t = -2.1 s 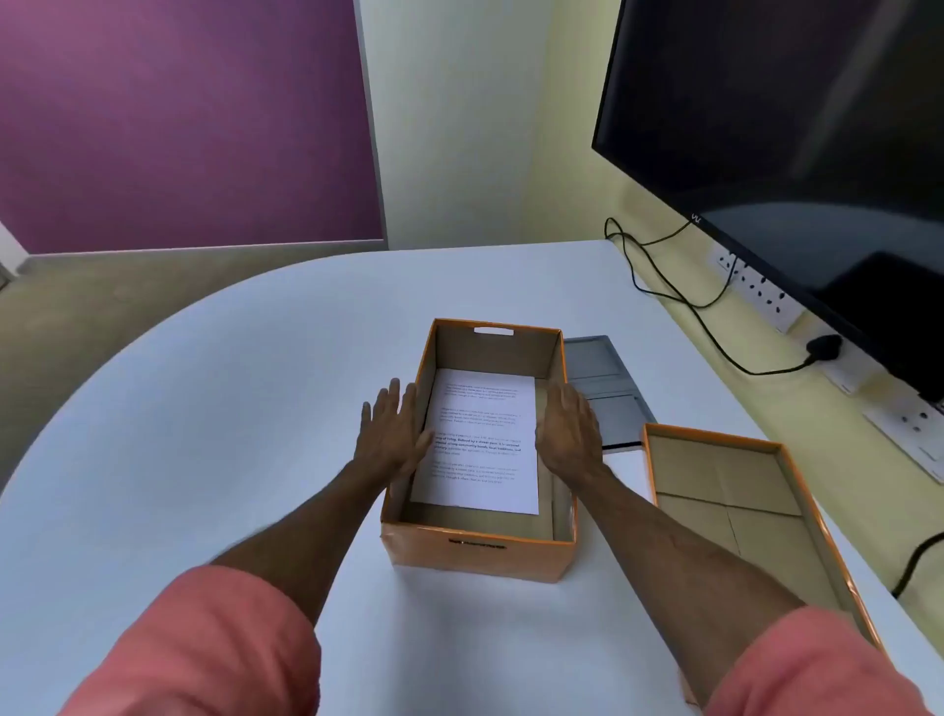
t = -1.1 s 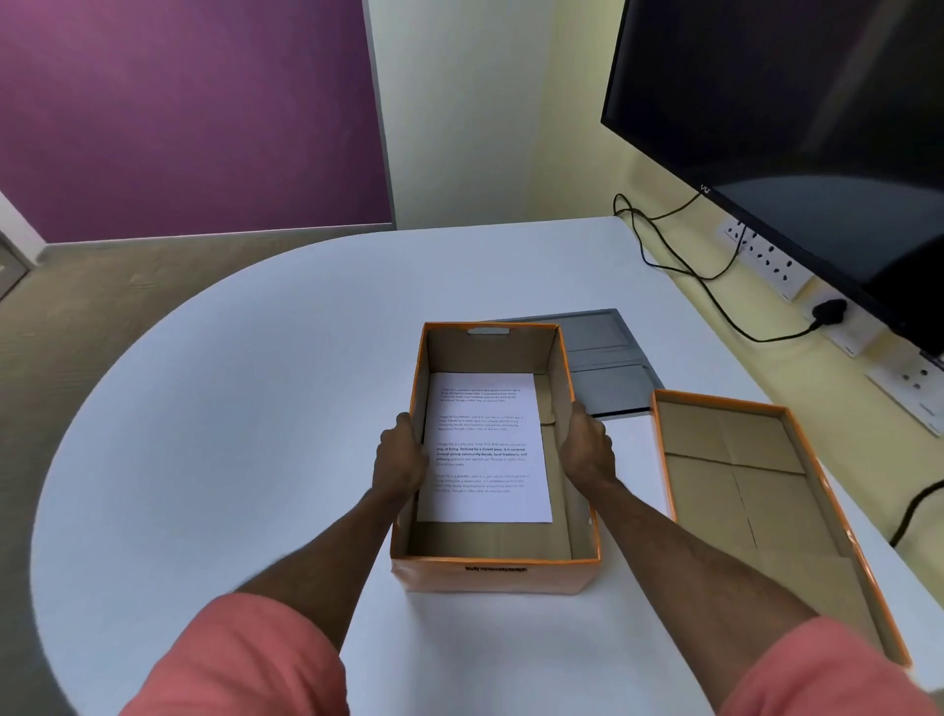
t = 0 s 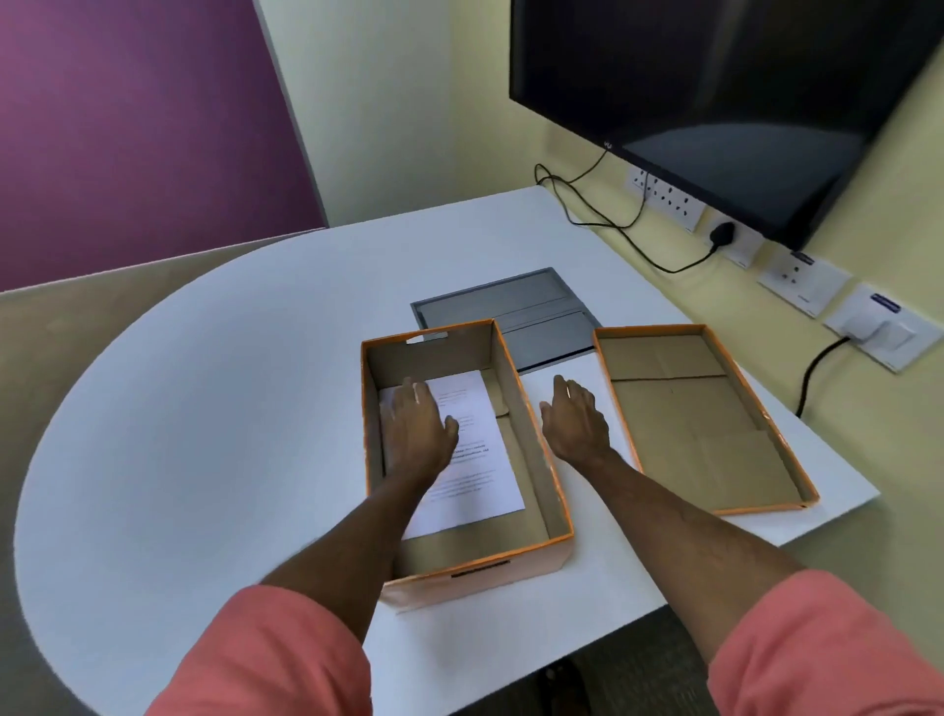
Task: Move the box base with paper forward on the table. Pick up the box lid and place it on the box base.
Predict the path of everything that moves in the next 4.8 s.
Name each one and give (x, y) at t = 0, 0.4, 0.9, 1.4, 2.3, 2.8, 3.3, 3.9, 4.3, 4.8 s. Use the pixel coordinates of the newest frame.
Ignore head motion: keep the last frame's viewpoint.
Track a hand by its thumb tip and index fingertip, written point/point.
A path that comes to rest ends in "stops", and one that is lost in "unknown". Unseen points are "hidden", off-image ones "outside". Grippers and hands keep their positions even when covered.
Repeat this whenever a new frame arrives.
glossy orange box lid: (696, 416) (696, 416) (662, 433) (662, 439) (540, 332) (440, 314) (437, 293) (405, 256) (397, 326) (439, 410)
left hand: (457, 413)/(430, 382) (596, 383)/(572, 360) (649, 409)/(617, 382) (635, 407)/(616, 394) (484, 309)/(468, 292) (365, 271)/(360, 273) (341, 210)/(367, 220) (326, 287)/(344, 308) (299, 326)/(311, 352) (349, 394)/(341, 417)
right hand: (547, 405)/(562, 379) (652, 394)/(665, 369) (756, 438)/(755, 427) (767, 425)/(767, 412) (651, 320)/(647, 300) (484, 279)/(501, 266) (356, 183)/(349, 221) (419, 127)/(402, 143) (444, 232)/(444, 231) (485, 357)/(488, 353)

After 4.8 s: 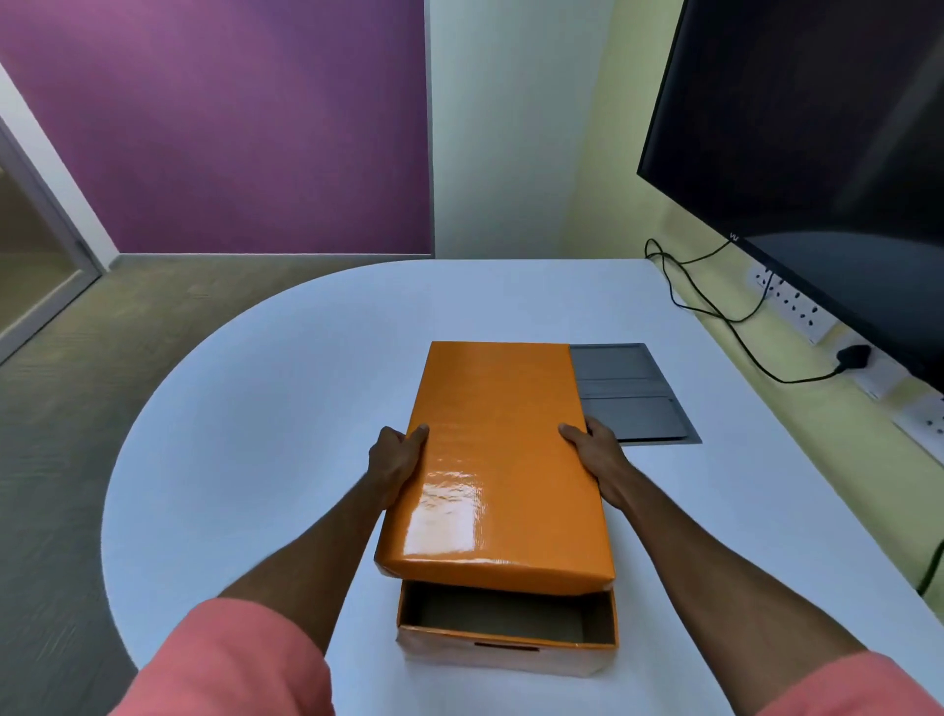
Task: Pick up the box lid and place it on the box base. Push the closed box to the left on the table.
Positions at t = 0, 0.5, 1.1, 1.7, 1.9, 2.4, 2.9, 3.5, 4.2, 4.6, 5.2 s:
orange cardboard box base with paper: (506, 627) (506, 627) (506, 627) (506, 627) (506, 627) (506, 627) (506, 627) (442, 652) (419, 616) (346, 598) (185, 539)
glossy orange box lid: (499, 461) (511, 479) (512, 496) (511, 509) (510, 509) (510, 512) (510, 512) (495, 515) (439, 478) (357, 464) (247, 432)
left hand: (423, 424)/(409, 443) (437, 437)/(421, 455) (440, 461)/(420, 475) (439, 483)/(416, 490) (440, 485)/(418, 491) (469, 454)/(436, 423) (470, 455)/(435, 426) (464, 447)/(431, 415) (395, 421)/(359, 399) (304, 413)/(259, 400) (201, 387)/(163, 372)
right hand: (563, 425)/(565, 420) (575, 443)/(578, 436) (579, 467)/(599, 490) (581, 487)/(592, 513) (578, 489)/(591, 512) (559, 453)/(590, 431) (556, 455)/(584, 429) (552, 465)/(585, 442) (481, 414)/(510, 387) (393, 393)/(421, 368) (285, 372)/(322, 352)

